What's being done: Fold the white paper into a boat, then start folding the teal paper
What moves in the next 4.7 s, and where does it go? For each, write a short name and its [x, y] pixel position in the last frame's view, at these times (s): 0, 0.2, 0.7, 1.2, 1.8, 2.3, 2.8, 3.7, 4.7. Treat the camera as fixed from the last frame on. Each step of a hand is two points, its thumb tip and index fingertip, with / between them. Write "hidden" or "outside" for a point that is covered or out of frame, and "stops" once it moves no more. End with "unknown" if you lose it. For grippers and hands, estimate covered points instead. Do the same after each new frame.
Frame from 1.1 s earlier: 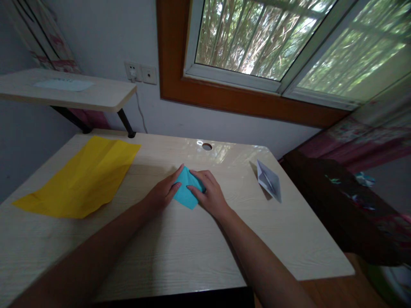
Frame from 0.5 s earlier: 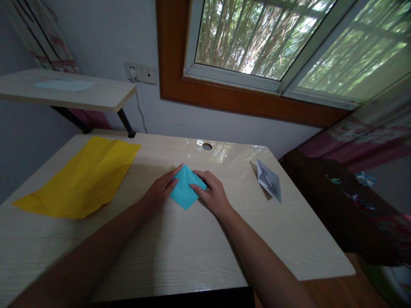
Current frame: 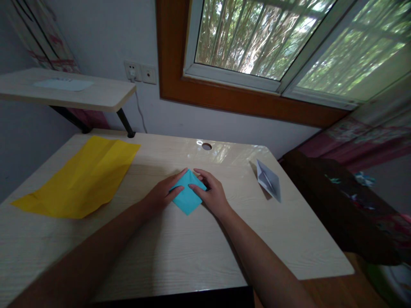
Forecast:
teal paper sheet: [188, 192] [189, 195] [190, 187] [193, 182] [193, 181] [188, 181] [190, 181] [196, 175] [189, 212]
left hand: [182, 188]/[187, 170] [183, 191]/[189, 172] [177, 179]/[178, 165] [175, 176]/[174, 164] [179, 180]/[176, 179] [176, 178]/[173, 169] [178, 179]/[176, 169] [177, 182]/[178, 180] [180, 183]/[177, 187]
right hand: [191, 186]/[194, 171] [192, 185]/[196, 171] [201, 177]/[204, 167] [206, 174]/[209, 166] [206, 174]/[208, 166] [197, 181]/[202, 166] [199, 180]/[205, 164] [206, 174]/[211, 160] [194, 184]/[194, 179]

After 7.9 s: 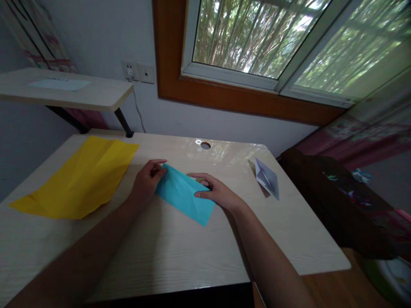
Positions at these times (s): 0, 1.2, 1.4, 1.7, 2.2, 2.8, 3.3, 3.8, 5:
teal paper sheet: [184, 193] [190, 182] [189, 184] [187, 181] [188, 179] [189, 179] [192, 172] [194, 178] [184, 182]
left hand: [166, 170]/[166, 162] [168, 170]/[165, 170] [174, 175]/[172, 166] [170, 171]/[167, 160] [169, 170]/[168, 160] [167, 169]/[167, 167] [165, 170]/[168, 166] [168, 181]/[178, 182] [175, 194]/[181, 183]
right hand: [197, 197]/[192, 177] [219, 167]/[218, 169] [217, 168]/[216, 170] [217, 168]/[216, 169] [219, 168]/[221, 163] [221, 168]/[223, 163] [222, 168]/[225, 161] [224, 175]/[217, 173] [192, 197]/[188, 179]

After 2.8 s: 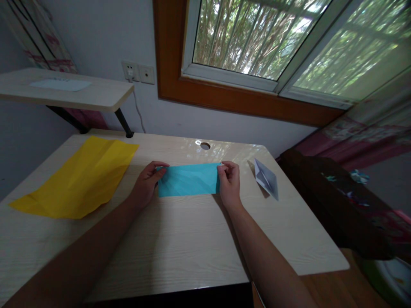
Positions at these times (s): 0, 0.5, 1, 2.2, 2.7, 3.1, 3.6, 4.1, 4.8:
left hand: [167, 169]/[167, 167] [165, 170]/[168, 166] [167, 182]/[177, 182] [175, 195]/[180, 183] [169, 188]/[173, 173] [167, 184]/[171, 170] [166, 180]/[173, 171] [178, 189]/[181, 176] [171, 187]/[170, 172]
right hand: [221, 168]/[223, 164] [222, 169]/[224, 161] [224, 175]/[216, 173] [191, 197]/[188, 179] [192, 198]/[185, 184] [191, 205]/[181, 195] [187, 211]/[177, 198] [190, 217]/[181, 198] [216, 206]/[206, 196]

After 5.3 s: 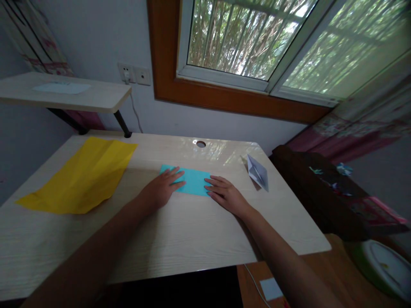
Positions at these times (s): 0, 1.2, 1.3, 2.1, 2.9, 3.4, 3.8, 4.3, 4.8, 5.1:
left hand: [173, 187]/[185, 183] [183, 206]/[193, 196] [182, 206]/[193, 196] [182, 186]/[185, 177] [177, 188]/[170, 168] [163, 180]/[160, 165] [155, 169]/[155, 160] [164, 174]/[166, 166] [167, 180]/[171, 168] [167, 179]/[170, 168]
right hand: [210, 195]/[203, 189] [200, 195]/[198, 180] [199, 194]/[196, 180] [191, 190]/[187, 176] [199, 194]/[201, 175] [204, 196]/[206, 175] [207, 193]/[206, 178] [208, 193]/[203, 180] [211, 186]/[206, 178] [210, 187]/[206, 180]

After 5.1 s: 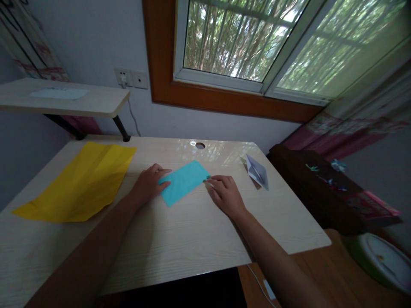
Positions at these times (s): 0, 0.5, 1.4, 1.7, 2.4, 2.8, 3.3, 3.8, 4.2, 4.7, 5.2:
teal paper sheet: [184, 181] [184, 184] [172, 185] [177, 184] [174, 169] [180, 174] [187, 161] [184, 165] [188, 167] [185, 182] [184, 181]
left hand: [168, 182]/[171, 171] [171, 181]/[175, 175] [163, 170]/[157, 153] [162, 170]/[153, 155] [160, 168]/[153, 151] [162, 169]/[163, 164] [158, 168]/[157, 152] [170, 174]/[164, 176] [170, 178]/[160, 159] [168, 172]/[163, 158] [167, 170]/[165, 165]
right hand: [212, 188]/[207, 181] [201, 190]/[196, 181] [180, 198]/[168, 185] [187, 195]/[177, 184] [207, 173]/[198, 163] [199, 178]/[196, 174] [207, 168]/[204, 171] unknown

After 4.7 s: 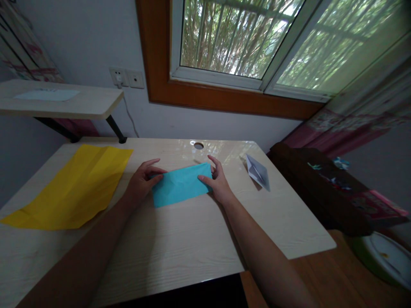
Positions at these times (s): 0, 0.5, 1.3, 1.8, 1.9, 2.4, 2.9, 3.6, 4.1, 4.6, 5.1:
teal paper sheet: [182, 185] [181, 184] [183, 183] [184, 179] [183, 180] [182, 186] [181, 189] [188, 175] [183, 177] [182, 182] [172, 184]
left hand: [164, 175]/[159, 160] [163, 173]/[162, 168] [160, 174]/[154, 157] [164, 173]/[161, 161] [164, 174]/[161, 162] [164, 177]/[164, 165] [162, 173]/[163, 165] [166, 174]/[164, 173] [156, 170]/[156, 169] [155, 169]/[155, 170] [143, 158]/[155, 159]
right hand: [200, 177]/[208, 157] [202, 174]/[204, 165] [208, 168]/[210, 165] [209, 167]/[211, 166] [208, 168]/[211, 168] [199, 176]/[196, 175] [196, 177]/[194, 178] [207, 168]/[206, 166] [204, 171]/[201, 168] [196, 183]/[191, 177] [200, 176]/[197, 167]

